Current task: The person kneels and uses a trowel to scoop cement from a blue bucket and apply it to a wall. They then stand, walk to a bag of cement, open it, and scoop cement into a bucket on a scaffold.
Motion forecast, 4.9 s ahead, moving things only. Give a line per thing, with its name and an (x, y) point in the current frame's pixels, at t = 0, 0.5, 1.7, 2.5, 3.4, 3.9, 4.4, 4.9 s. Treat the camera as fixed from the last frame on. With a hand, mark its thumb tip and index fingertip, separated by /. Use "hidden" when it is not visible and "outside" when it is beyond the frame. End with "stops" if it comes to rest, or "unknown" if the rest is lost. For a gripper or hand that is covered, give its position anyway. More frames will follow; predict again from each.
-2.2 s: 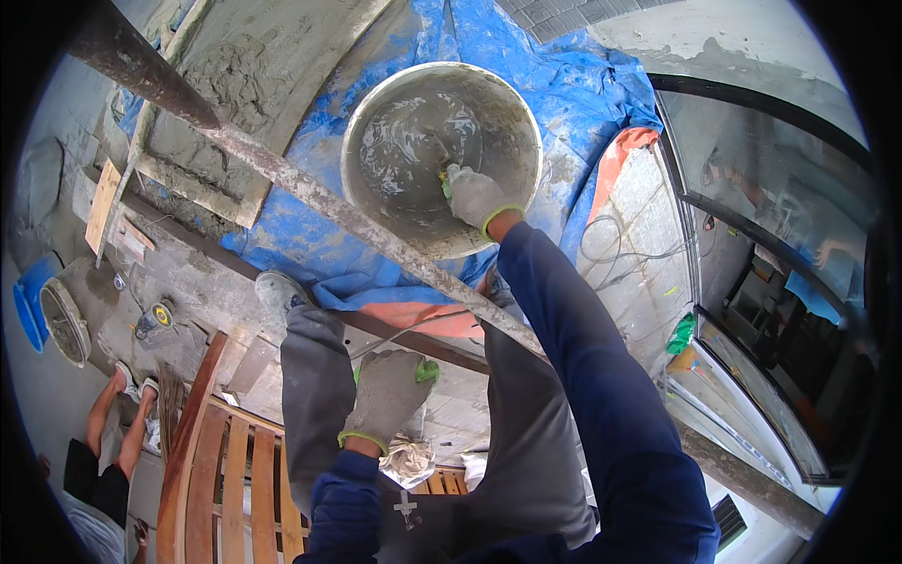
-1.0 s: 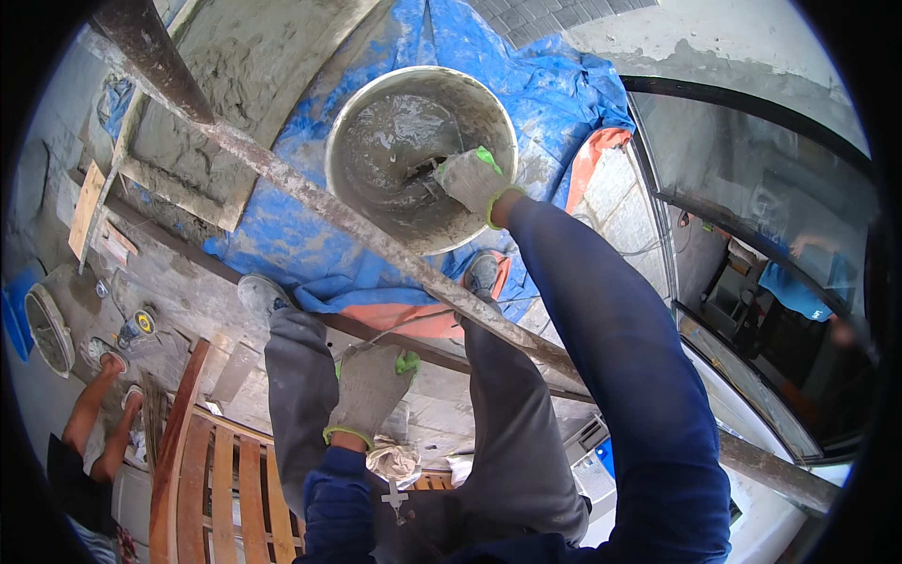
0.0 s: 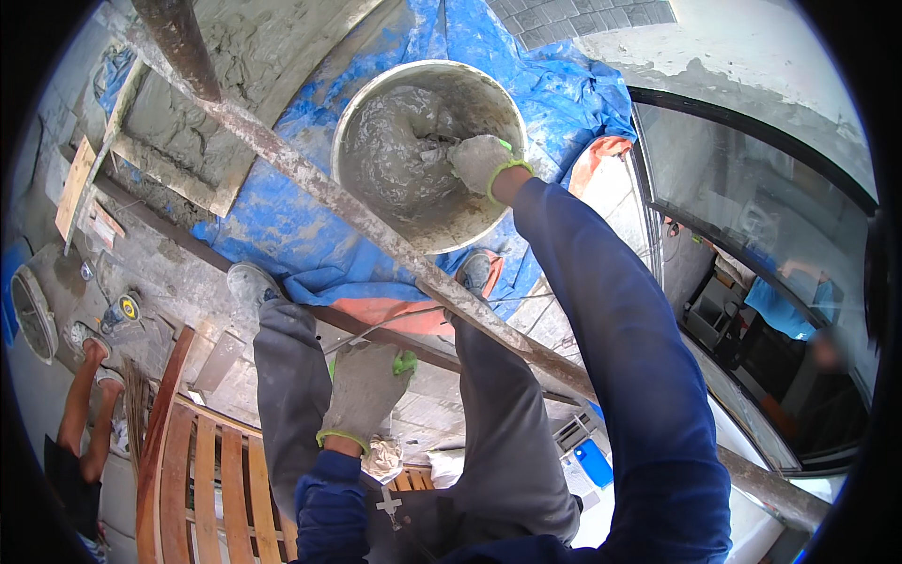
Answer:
metal trowel with yellow-black handle: (437, 151) (397, 169) (398, 175) (413, 179) (422, 161) (431, 160) (424, 178) (419, 175)
right hand: (461, 167)/(463, 164) (414, 200)/(413, 187) (420, 210)/(419, 198) (439, 206)/(435, 192) (456, 182)/(452, 175) (449, 173)/(453, 171) (456, 196)/(455, 193) (448, 190)/(447, 190)

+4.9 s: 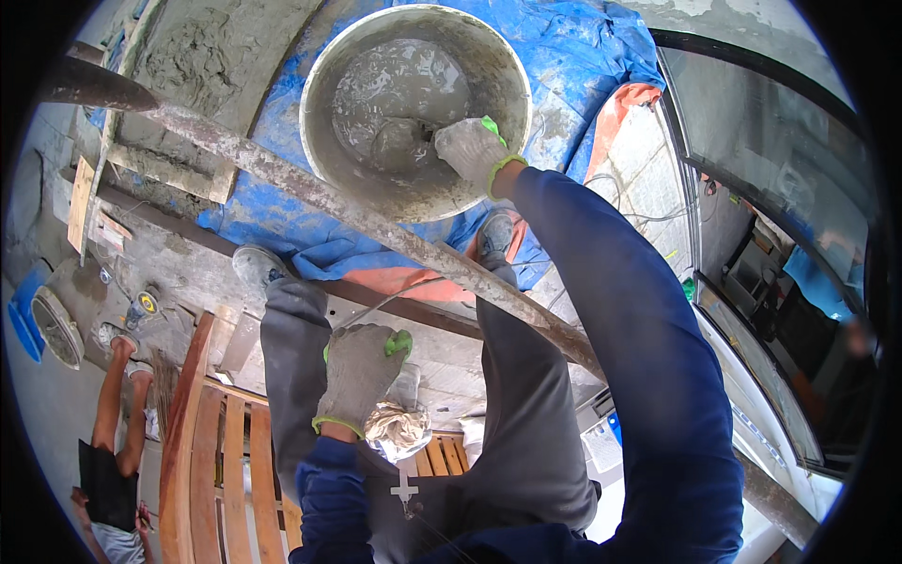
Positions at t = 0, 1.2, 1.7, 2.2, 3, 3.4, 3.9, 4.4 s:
left hand: (403, 345)/(388, 351) (380, 150)/(369, 127) (389, 149)/(381, 143) (357, 115)/(347, 114) (372, 104)/(361, 101) (363, 103)/(344, 100) (352, 162)/(348, 140) (357, 143)/(355, 117)

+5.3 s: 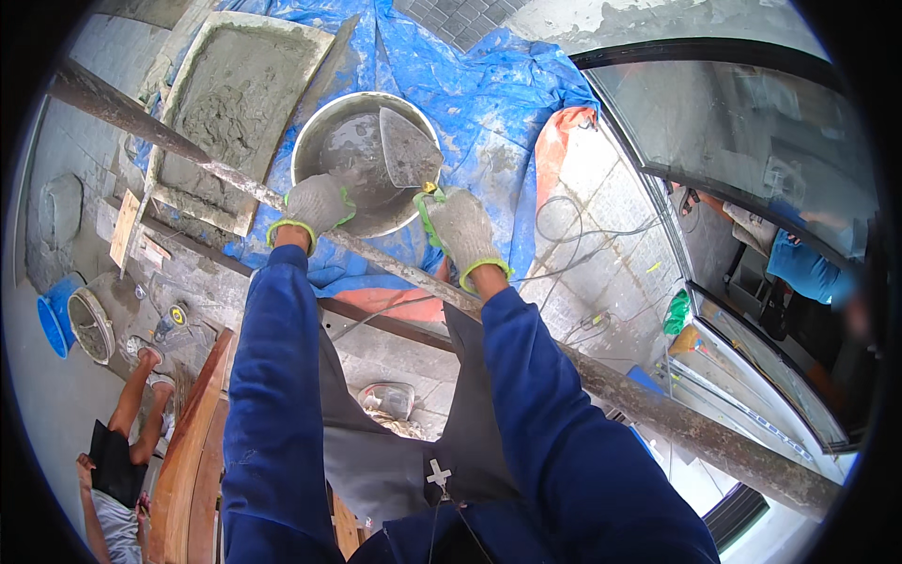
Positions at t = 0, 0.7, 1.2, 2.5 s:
metal trowel with yellow-black handle: (413, 158) (522, 206) (505, 195) (441, 226)
left hand: (350, 205)/(338, 191) (390, 138)/(380, 149) (391, 77)/(384, 93) (331, 424)/(333, 415)
right hand: (424, 201)/(436, 214) (523, 316)/(525, 292) (533, 295)/(531, 277) (519, 282)/(524, 249)

